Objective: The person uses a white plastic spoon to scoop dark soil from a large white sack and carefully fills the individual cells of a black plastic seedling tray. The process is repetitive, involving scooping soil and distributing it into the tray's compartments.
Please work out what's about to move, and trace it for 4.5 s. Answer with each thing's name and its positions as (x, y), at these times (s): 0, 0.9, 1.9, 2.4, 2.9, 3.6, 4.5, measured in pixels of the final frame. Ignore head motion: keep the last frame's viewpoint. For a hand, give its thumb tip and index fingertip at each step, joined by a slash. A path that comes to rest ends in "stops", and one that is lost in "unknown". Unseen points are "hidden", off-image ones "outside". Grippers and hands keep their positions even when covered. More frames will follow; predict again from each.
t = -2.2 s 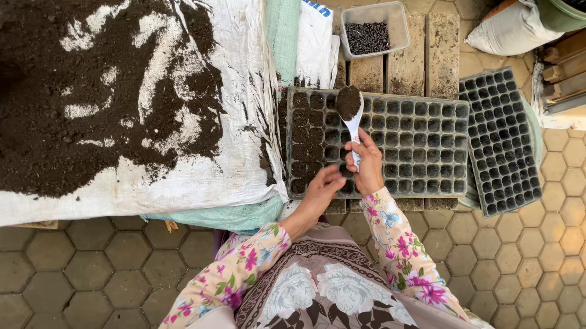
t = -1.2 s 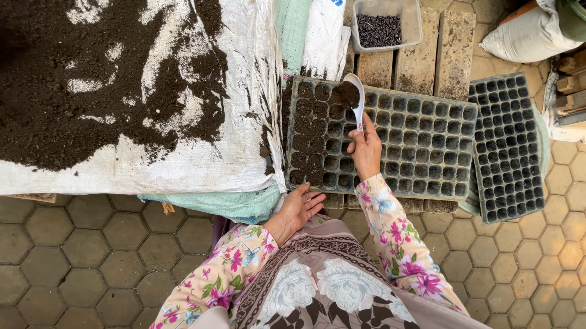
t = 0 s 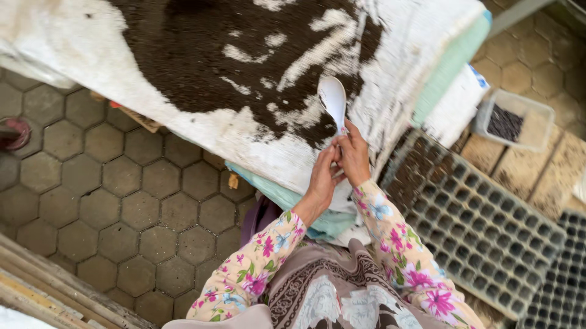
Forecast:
white plastic spoon: (336, 110) (246, 36) (425, 197) (432, 217) (431, 220) (436, 216) (429, 217)
left hand: (330, 150)/(338, 147) (257, 64)/(245, 59) (411, 242)/(404, 218) (374, 240)/(373, 242) (372, 230)/(369, 231) (374, 228)/(372, 229) (370, 227)/(368, 227)
right hand: (341, 137)/(343, 120) (253, 53)/(254, 42) (423, 221)/(424, 205) (429, 240)/(432, 225) (426, 243)/(432, 227) (431, 245)/(440, 228) (434, 247)/(440, 229)

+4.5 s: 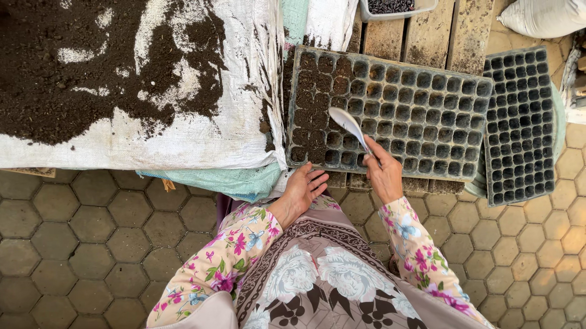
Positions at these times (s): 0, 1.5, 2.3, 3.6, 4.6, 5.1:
white plastic spoon: (353, 129) (68, 76) (334, 131) (363, 155) (365, 144) (360, 138)
left hand: (308, 165)/(311, 164) (77, 104)/(81, 100) (342, 178)/(330, 154) (362, 193)/(357, 175) (362, 187)/(361, 172) (359, 184)/(356, 170)
right hand: (368, 157)/(368, 136) (85, 92)/(87, 77) (340, 157)/(338, 139) (365, 179)/(367, 163) (365, 170)/(369, 152) (362, 162)/(365, 145)

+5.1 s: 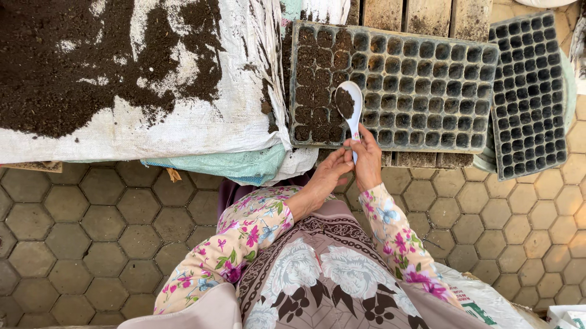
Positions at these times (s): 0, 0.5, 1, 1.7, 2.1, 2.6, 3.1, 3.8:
white plastic spoon: (352, 116) (355, 84) (353, 109) (94, 39) (56, 2) (65, 58) (281, 66) (371, 74)
left hand: (351, 164)/(348, 150) (348, 159)/(343, 145) (340, 151)/(336, 138) (124, 79)/(127, 65) (73, 66)/(81, 63) (84, 73)/(74, 79) (306, 113)/(288, 92) (368, 119)/(366, 107)
right hand: (354, 142)/(358, 123) (354, 114)/(361, 95) (358, 139)/(360, 120) (122, 63)/(114, 46) (93, 36)/(79, 12) (93, 73)/(84, 60) (297, 96)/(294, 76) (371, 105)/(377, 85)

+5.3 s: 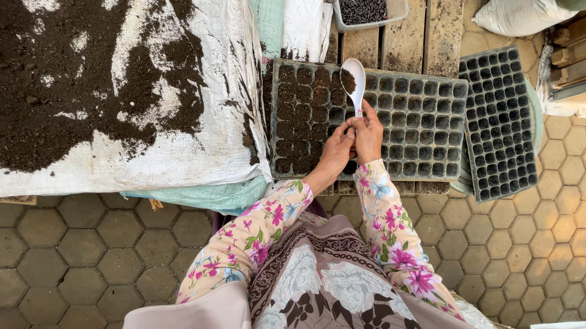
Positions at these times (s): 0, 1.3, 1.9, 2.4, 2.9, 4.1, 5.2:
white plastic spoon: (355, 89) (52, 64) (53, 103) (246, 97) (365, 134) (368, 120) (353, 133)
left hand: (352, 132)/(355, 123) (87, 105)/(97, 89) (75, 129)/(78, 129) (269, 141)/(259, 124) (370, 170)/(358, 155) (367, 157)/(361, 145) (360, 173)/(356, 160)
right hand: (356, 121)/(362, 101) (87, 83)/(81, 66) (82, 117)/(75, 106) (266, 125)/(259, 108) (370, 159)/(369, 143) (368, 146)/(372, 130) (359, 160)/(359, 142)

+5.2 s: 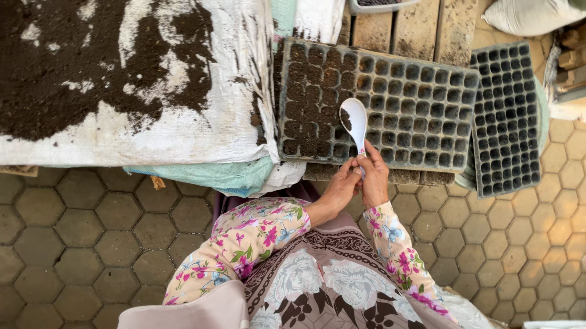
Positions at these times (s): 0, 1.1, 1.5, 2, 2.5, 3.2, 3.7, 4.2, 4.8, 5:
white plastic spoon: (357, 130) (41, 62) (81, 59) (311, 117) (377, 160) (376, 158) (374, 152) (302, 101) (86, 93) (93, 82)
large white woven sack: (134, 78) (134, 78) (134, 78) (134, 78) (134, 78) (134, 78) (134, 78) (134, 78) (146, 21) (147, 23)
left hand: (361, 169)/(357, 156) (44, 96)/(53, 89) (110, 94)/(107, 84) (319, 159)/(322, 149) (377, 195)/(378, 192) (374, 194)/(377, 192) (373, 191)/(375, 187) (312, 149)/(319, 141) (65, 143)/(66, 152) (55, 137)/(58, 143)
right hand: (361, 156)/(362, 139) (63, 85)/(58, 72) (107, 80)/(100, 64) (320, 143)/(317, 125) (379, 186)/(380, 170) (377, 186)/(382, 167) (375, 183)/(381, 164) (313, 137)/(313, 118) (115, 120)/(114, 99) (120, 108)/(117, 89)

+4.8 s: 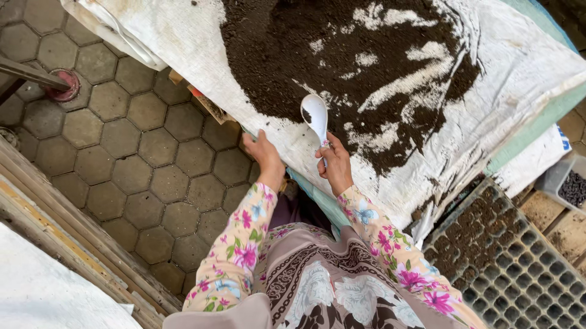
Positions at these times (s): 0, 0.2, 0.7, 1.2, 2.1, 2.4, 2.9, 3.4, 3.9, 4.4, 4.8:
white plastic spoon: (318, 121) (324, 116) (348, 92) (352, 115) (483, 312) (470, 316) (471, 305) (465, 305) (477, 314) (512, 279) (520, 276)
large white woven sack: (334, 73) (333, 74) (339, 80) (312, 101) stops
left hand: (262, 131)/(248, 132) (262, 125)/(252, 125) (284, 116)/(282, 108) (336, 140)/(317, 125) outside/(470, 324) outside outside outside outside (499, 307)/(490, 290) (503, 308)/(497, 295)
right hand: (324, 150)/(325, 134) (329, 143)/(331, 128) (349, 118)/(352, 101) (358, 139)/(354, 122) outside/(476, 321) outside/(468, 324) outside/(470, 314) outside/(464, 316) outside/(474, 323) (501, 299)/(511, 288) (504, 300)/(516, 289)

